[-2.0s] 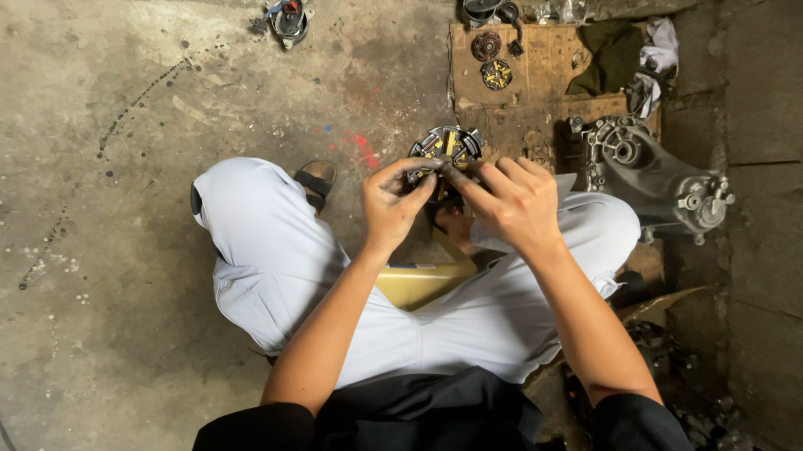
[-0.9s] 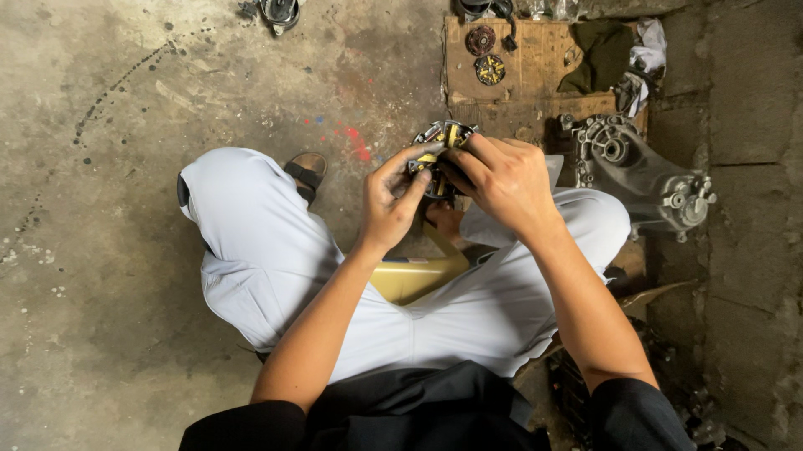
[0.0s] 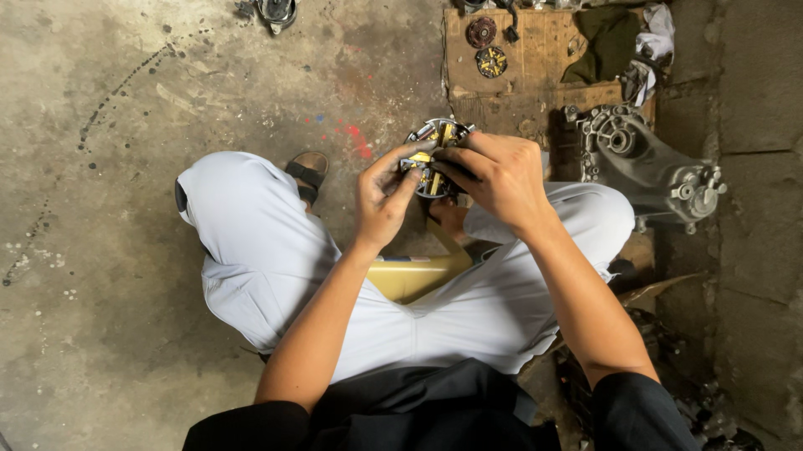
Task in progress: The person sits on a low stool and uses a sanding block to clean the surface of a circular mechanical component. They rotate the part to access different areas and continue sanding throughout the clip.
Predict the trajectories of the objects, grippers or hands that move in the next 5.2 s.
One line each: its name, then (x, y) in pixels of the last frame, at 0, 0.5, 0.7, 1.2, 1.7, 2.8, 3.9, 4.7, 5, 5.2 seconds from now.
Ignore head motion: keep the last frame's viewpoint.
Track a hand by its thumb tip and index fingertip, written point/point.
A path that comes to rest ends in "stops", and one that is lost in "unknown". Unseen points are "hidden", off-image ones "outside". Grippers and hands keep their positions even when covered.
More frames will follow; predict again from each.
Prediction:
round black motor brush holder with brass parts: (440, 157) (437, 154) (437, 156) (432, 150) (439, 155) (437, 159) (446, 168) (459, 196) stops
flat gray sanding block with yellow edge: (545, 164) (543, 162) (541, 162) (541, 165) hidden hidden hidden (524, 251) stops
left hand: (419, 171)/(427, 143) (417, 171)/(424, 145) (417, 171)/(424, 144) (414, 165)/(416, 142) (426, 169)/(425, 143) (417, 172)/(415, 159) (420, 179)/(424, 165) (430, 215)/(438, 190) (437, 213)/(438, 190) (436, 214)/(435, 194)
right hand: (442, 169)/(446, 153) (440, 169)/(445, 155) (441, 171)/(445, 156) (441, 167)/(447, 153) (438, 161)/(447, 148) (437, 170)/(436, 151) (449, 185)/(456, 163) (498, 205)/(495, 206) (497, 209)/(498, 209) (493, 213)/(489, 209)

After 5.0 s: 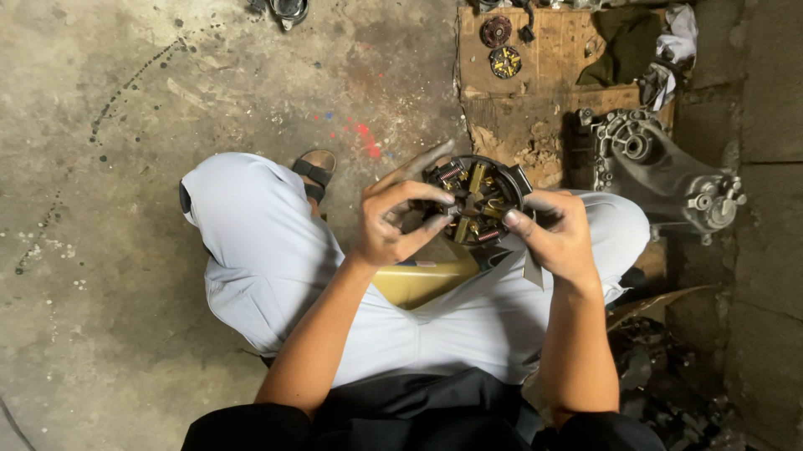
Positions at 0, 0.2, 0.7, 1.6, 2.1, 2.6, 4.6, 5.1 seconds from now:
round black motor brush holder with brass parts: (473, 200) (470, 204) (468, 205) (464, 235) (451, 258) (441, 254) (457, 205) (458, 207)
flat gray sanding block with yellow edge: (533, 263) (532, 267) (530, 266) (535, 280) (530, 292) (520, 281) (530, 252) (527, 251)
left hand: (444, 220)/(446, 198) (444, 222)/(443, 201) (440, 226)/(446, 204) (422, 257)/(452, 242) (419, 280)/(461, 276) (418, 270)/(433, 247) unknown
right hand: (507, 217)/(508, 217) (503, 221)/(499, 217) (500, 220)/(495, 215) (498, 233)/(498, 238) (480, 252)/(475, 250) (468, 250)/(463, 245) (485, 195)/(485, 193) (482, 197)/(479, 197)

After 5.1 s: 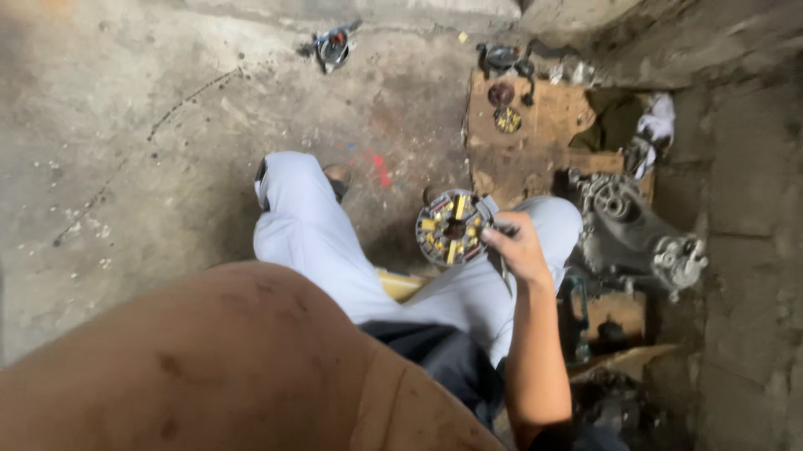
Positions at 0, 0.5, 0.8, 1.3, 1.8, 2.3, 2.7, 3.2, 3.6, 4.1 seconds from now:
round black motor brush holder with brass parts: (454, 228) (453, 211) (459, 213) (443, 240) (436, 230) (424, 229) (414, 211) (428, 228) (447, 228) (454, 226)
flat gray sanding block with yellow edge: (504, 268) (499, 256) (499, 254) (508, 274) (544, 233) (466, 237) (453, 224) (478, 225) (444, 282) (528, 235)
right hand: (473, 221)/(471, 222) (479, 203)/(490, 188) (480, 205)/(478, 196) (468, 242)/(461, 234) (566, 186)/(526, 195) (483, 195)/(496, 178) (449, 233)/(451, 210) (479, 229)/(486, 202) (438, 288)/(448, 288) (532, 236)/(530, 209)

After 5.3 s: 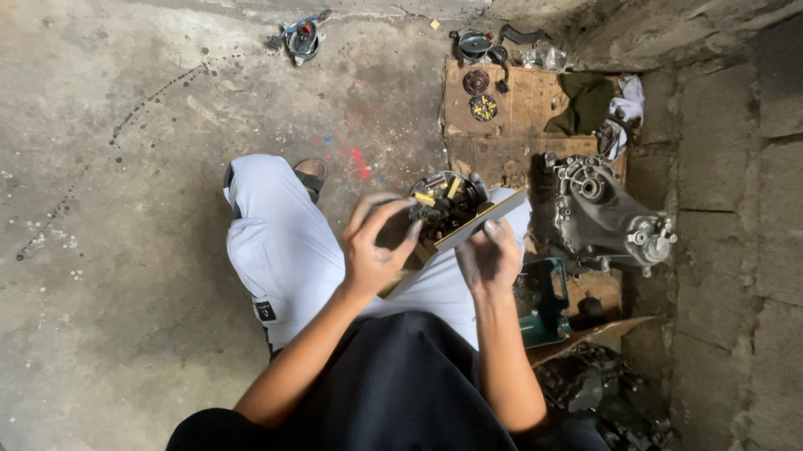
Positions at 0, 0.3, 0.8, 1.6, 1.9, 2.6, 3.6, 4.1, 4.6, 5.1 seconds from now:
round black motor brush holder with brass parts: (445, 207) (433, 206) (429, 209) (449, 208) (446, 208) (448, 209) (446, 211) (447, 216) (424, 235) (421, 241)
flat gray sanding block with yellow edge: (481, 219) (470, 227) (466, 238) (487, 241) (483, 243) (480, 249) (483, 252) (484, 256) (464, 261) (463, 261)
left hand: (416, 224)/(409, 202) (416, 211)/(409, 183) (403, 201)/(389, 184) (411, 218)/(405, 196) (416, 217)/(403, 195) (425, 220)/(423, 213) (432, 218)/(419, 210) (437, 226)/(423, 215) (402, 258)/(419, 243) (392, 253)/(412, 241)
right hand: (490, 222)/(475, 190) (478, 225)/(467, 205) (476, 237)/(464, 193) (492, 237)/(489, 233) (489, 238)/(487, 230) (491, 243)/(486, 231) (492, 250)/(484, 233) (496, 252)/(487, 242) (477, 257)/(467, 247) (475, 258)/(462, 244)

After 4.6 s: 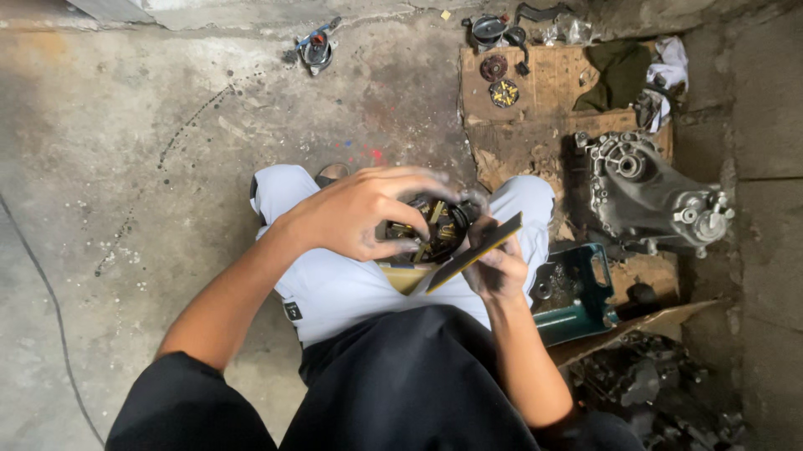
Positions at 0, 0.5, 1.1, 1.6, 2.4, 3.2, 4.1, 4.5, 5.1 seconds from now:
round black motor brush holder with brass parts: (430, 228) (429, 235) (427, 233) (427, 233) (437, 225) (442, 199) (437, 179) (439, 181) (446, 181)
flat gray sanding block with yellow edge: (476, 252) (475, 252) (471, 255) (467, 255) (512, 218) (486, 198) (463, 210) (460, 219) (460, 218)
left hand: (407, 252)/(422, 236) (400, 248)/(417, 236) (394, 250)/(410, 235) (392, 251)/(411, 231) (420, 245)/(423, 228) (449, 222)/(449, 209) (433, 211)/(436, 197) (432, 215)/(432, 201) (430, 216)/(432, 206)
right hand: (488, 246)/(479, 237) (486, 248)/(474, 235) (481, 250)/(469, 239) (480, 251)/(467, 241) (500, 224)/(509, 209) (482, 217)/(486, 208) (463, 210)/(466, 200) (460, 220)/(460, 211) (462, 222)/(458, 212)

